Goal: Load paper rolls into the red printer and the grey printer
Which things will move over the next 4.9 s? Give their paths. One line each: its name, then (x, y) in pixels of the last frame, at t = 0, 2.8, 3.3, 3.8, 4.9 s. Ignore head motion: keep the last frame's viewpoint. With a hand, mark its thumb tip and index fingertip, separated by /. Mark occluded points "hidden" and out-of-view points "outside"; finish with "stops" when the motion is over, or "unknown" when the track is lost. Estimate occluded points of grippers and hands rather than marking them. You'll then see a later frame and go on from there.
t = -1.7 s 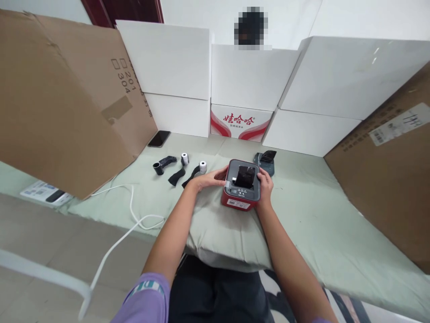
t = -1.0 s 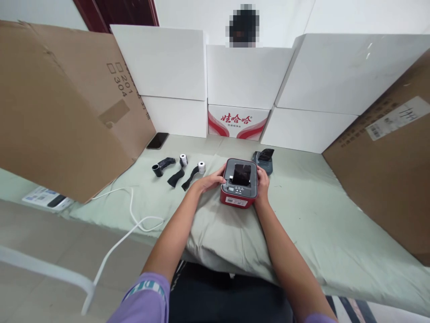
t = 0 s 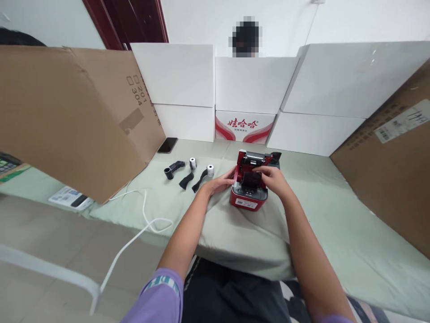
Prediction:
paper roll with long dark tail: (252, 178) (196, 172) (197, 174) (201, 170) (201, 170)
right hand: (257, 174)/(252, 173) (201, 167)/(194, 165) (201, 167)/(196, 166) (219, 149)/(216, 145) (277, 171)/(279, 169)

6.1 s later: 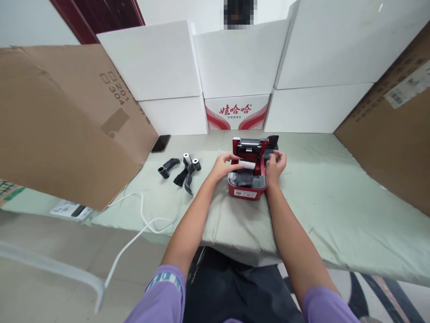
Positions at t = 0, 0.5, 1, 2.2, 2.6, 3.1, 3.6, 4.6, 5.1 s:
red printer: (247, 177) (247, 177) (248, 178) (249, 176) (249, 177) (249, 176) (249, 175) (320, 149) (308, 149)
left hand: (244, 166)/(241, 160) (244, 166)/(240, 164) (243, 166)/(242, 167) (246, 171)/(251, 169) (247, 170)/(252, 167) (237, 170)/(231, 148) (239, 168)/(231, 148) (325, 166)/(306, 132) (310, 160)/(293, 140)
right hand: (273, 153)/(274, 152) (271, 154)/(273, 152) (266, 152)/(263, 149) (264, 166)/(258, 147) (263, 168)/(259, 144) (264, 168)/(257, 148) (264, 168)/(256, 149) (322, 157)/(340, 139) (313, 154)/(327, 140)

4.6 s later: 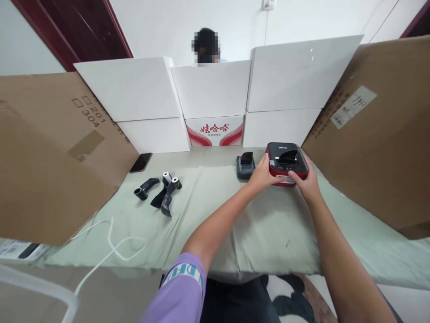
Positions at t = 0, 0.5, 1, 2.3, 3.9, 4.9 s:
red printer: (286, 164) (279, 164) stops
small grey printer: (245, 167) (245, 167) (246, 167) (217, 185) stops
left hand: (291, 180)/(274, 150) (280, 174)/(265, 156) (212, 182)/(212, 178) (207, 193)/(213, 180) (206, 186)/(212, 182) (206, 184)/(213, 181)
right hand: (288, 172)/(301, 156) (282, 168)/(293, 156) (238, 174)/(255, 163) (210, 197)/(230, 170) (230, 174)/(229, 167) (233, 172)/(225, 173)

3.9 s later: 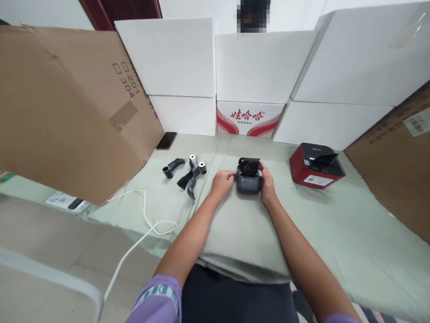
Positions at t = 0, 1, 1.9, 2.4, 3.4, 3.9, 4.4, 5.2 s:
small grey printer: (249, 178) (247, 177) (246, 177) (245, 184) (242, 171) (242, 171) (245, 174) (248, 177)
white paper roll with black tail: (193, 161) (193, 161) (193, 161) (193, 161) (193, 161) (193, 161) (244, 158) (246, 171)
dark paper roll with short tail: (249, 169) (249, 169) (250, 168) (226, 143) (211, 147) stops
right hand: (263, 169)/(259, 161) (267, 167)/(254, 167) (255, 169)/(254, 164) (226, 141)/(231, 139) (210, 146)/(210, 139) (195, 159)/(188, 158) (243, 160)/(247, 145) (248, 168)/(242, 166)

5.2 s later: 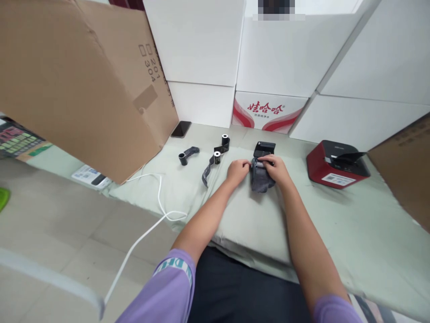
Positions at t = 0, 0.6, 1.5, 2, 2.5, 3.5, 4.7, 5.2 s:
small grey printer: (262, 170) (264, 172) (264, 173) (263, 173) (263, 174) (287, 161) (295, 157) (295, 157)
left hand: (247, 165)/(253, 165) (256, 168)/(264, 164) (263, 175)/(265, 173) (257, 165)/(255, 153) (254, 163)/(254, 154) (254, 161)/(254, 154) (256, 164)/(256, 158) (302, 144)/(302, 139)
right hand: (263, 162)/(257, 159) (272, 155)/(271, 148) (269, 162)/(266, 155) (268, 165)/(269, 154) (273, 180)/(271, 165) (277, 164)/(295, 159) (319, 166)/(369, 163) (319, 166)/(373, 166)

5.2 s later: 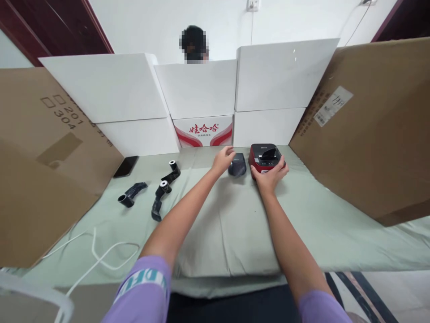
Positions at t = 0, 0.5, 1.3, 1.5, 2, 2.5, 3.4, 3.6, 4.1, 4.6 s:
red printer: (265, 160) (272, 158) (208, 185) (211, 188) stops
white paper roll with dark tail: hidden hidden hidden hidden hidden hidden (208, 184) (208, 183) (209, 185) (116, 179)
left hand: (234, 153)/(234, 148) (261, 144)/(262, 139) (198, 171)/(201, 164) (201, 173)/(203, 167) (193, 191)/(191, 172) (195, 193)/(195, 175) (193, 185)/(196, 174) (204, 179)/(209, 179) (211, 187)/(213, 186) (125, 176)/(116, 175)
right hand: (253, 166)/(283, 157) (258, 165)/(299, 161) (190, 203)/(226, 187) (192, 203)/(225, 189) (226, 176)/(225, 173) stops

